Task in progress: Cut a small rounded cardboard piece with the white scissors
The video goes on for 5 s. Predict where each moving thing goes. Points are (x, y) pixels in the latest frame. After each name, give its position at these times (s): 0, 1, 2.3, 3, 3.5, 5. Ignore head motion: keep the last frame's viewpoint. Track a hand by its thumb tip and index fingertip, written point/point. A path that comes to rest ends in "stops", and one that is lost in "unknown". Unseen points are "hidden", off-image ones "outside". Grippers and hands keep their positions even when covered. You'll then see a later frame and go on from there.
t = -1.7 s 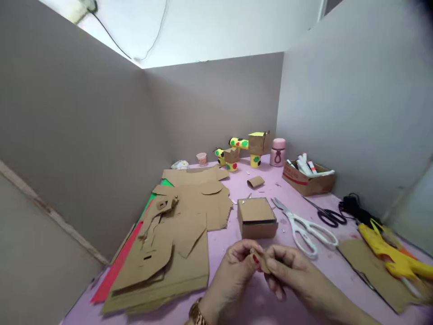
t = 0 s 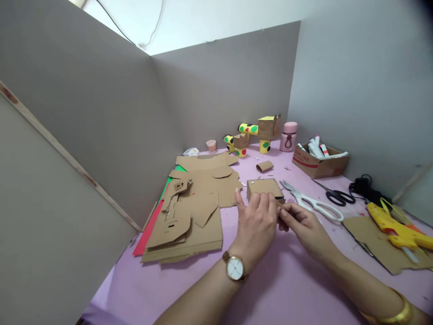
small rounded cardboard piece: (279, 206) hidden hidden hidden hidden (288, 210)
left hand: (276, 209)/(274, 198) (312, 199)/(303, 204) (299, 206)/(294, 189) (293, 206)/(291, 194) (293, 207)/(294, 196) (289, 218)/(290, 208)
right hand: (279, 210)/(280, 220) (305, 209)/(300, 209) (296, 212)/(292, 209) (286, 208)/(283, 204) (292, 203)/(287, 206) (288, 212)/(285, 211)

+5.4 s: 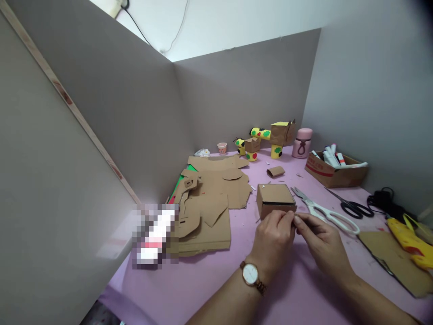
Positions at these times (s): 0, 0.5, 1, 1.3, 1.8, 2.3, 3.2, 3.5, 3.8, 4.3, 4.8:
small rounded cardboard piece: (296, 215) (291, 217) (285, 219) (278, 222) (279, 225) (288, 231) (289, 233) (289, 233) stops
left hand: (294, 224)/(296, 215) (293, 227)/(290, 205) (291, 228)/(290, 218) (273, 225)/(280, 230) (279, 220)/(277, 231) (290, 225)/(288, 230) (289, 230)/(296, 231) (289, 229)/(300, 229) (291, 230)/(301, 229) (289, 236)/(296, 237) (290, 234)/(298, 240)
right hand: (294, 220)/(289, 218) (295, 212)/(292, 220) (289, 220)/(284, 226) (282, 227)/(276, 234) (282, 224)/(278, 230) (288, 224)/(286, 232) (288, 243)/(285, 216) (289, 242)/(287, 220) (290, 242)/(281, 220) (289, 251)/(277, 223) (290, 247)/(279, 224)

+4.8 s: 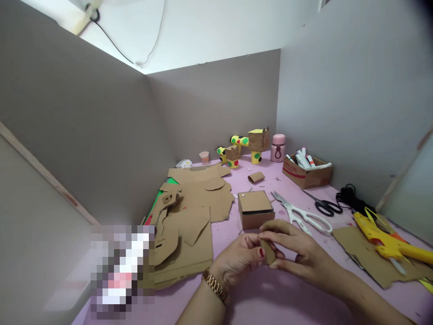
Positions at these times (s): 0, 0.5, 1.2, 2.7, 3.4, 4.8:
small rounded cardboard piece: (268, 252) (268, 254) (269, 253) (264, 227) (265, 239) (271, 237)
left hand: (266, 252)/(276, 255) (267, 257)/(278, 256) (266, 251)/(279, 247) (265, 228)/(266, 233) (261, 227)/(263, 228) (264, 233)/(271, 236)
right hand: (270, 264)/(257, 239) (271, 268)/(258, 243) (272, 263)/(258, 242) (269, 232)/(268, 239) (269, 238)/(272, 245) (269, 251)/(261, 227)

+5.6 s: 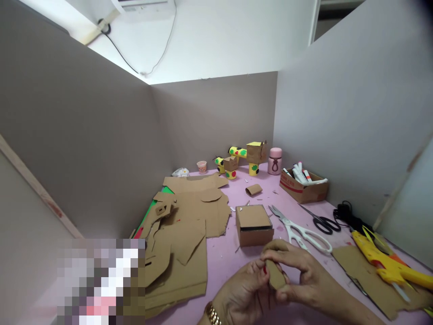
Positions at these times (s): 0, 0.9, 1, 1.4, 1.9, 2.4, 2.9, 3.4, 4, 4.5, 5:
small rounded cardboard piece: (275, 275) (265, 248) (267, 249) (259, 243) (244, 236) (239, 233) (236, 233) (236, 234) (238, 234) (242, 238) (240, 238)
white scissors: (290, 226) (290, 226) (290, 226) (290, 226) (293, 228) (292, 221) (260, 249) (261, 249) (264, 248) (270, 248) (267, 250)
left hand: (270, 271)/(279, 281) (267, 248)/(262, 255) (269, 249)/(264, 257) (263, 246)/(260, 249) (247, 236)/(246, 238) (242, 234)/(241, 235) (239, 233)/(237, 233) (241, 236)/(239, 235) (243, 235)/(241, 233) (242, 236)/(242, 239) (241, 237)/(241, 235)
right hand: (281, 306)/(258, 258) (272, 256)/(270, 263) (271, 253)/(272, 265) (280, 233)/(276, 238) (297, 238)/(300, 237) (281, 243)/(277, 224) (259, 279)/(255, 245) (262, 276)/(257, 245) (267, 275)/(259, 245) (277, 274)/(263, 247) (277, 276)/(262, 244)

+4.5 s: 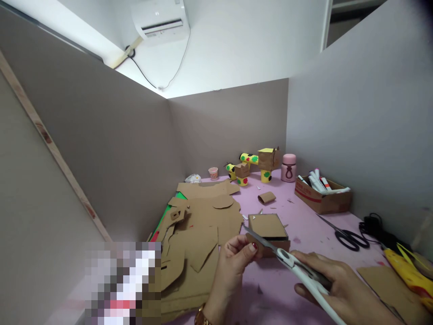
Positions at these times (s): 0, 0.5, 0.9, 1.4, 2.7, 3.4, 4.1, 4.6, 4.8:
small rounded cardboard piece: (256, 246) (255, 247) (256, 247) (258, 248) (258, 249) (265, 253) (294, 270) (290, 266) (289, 266)
white scissors: (287, 259) (283, 261) (284, 260) (285, 260) (283, 260) (294, 247) (313, 238) stops
left hand: (257, 245)/(256, 248) (256, 245)/(256, 244) (258, 246)/(257, 250) (259, 246)/(259, 247) (261, 253)/(259, 255) (268, 259)/(264, 260) (298, 283)/(290, 263) (291, 281)/(291, 255) (288, 278)/(291, 256)
right hand: (295, 289)/(279, 258) (296, 291)/(278, 254) (292, 290)/(277, 257) (294, 291)/(277, 256) (292, 293)/(275, 253) (290, 273)/(282, 245) (296, 258)/(294, 235) stops

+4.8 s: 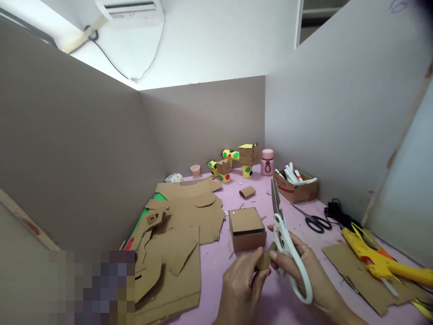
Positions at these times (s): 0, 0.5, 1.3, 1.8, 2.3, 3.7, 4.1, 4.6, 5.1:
small rounded cardboard piece: (265, 260) (263, 256) (262, 261) (261, 260) (259, 261) (231, 244) (231, 243) (232, 244) (236, 246)
white scissors: (281, 230) (283, 233) (273, 233) (276, 230) (274, 244) (261, 253) stops
left hand: (263, 272)/(266, 250) (264, 258)/(263, 257) (267, 272)/(261, 254) (262, 269)/(258, 253) (262, 261)/(257, 258) (235, 244)/(234, 241) (237, 244)/(235, 242) stops
right hand: (269, 251)/(269, 230) (268, 253)/(270, 231) (272, 264)/(262, 241) (270, 260)/(262, 236) (264, 264)/(263, 238) (267, 279)/(257, 243) (270, 277)/(259, 243) (279, 276)/(260, 246) (279, 272)/(260, 246)

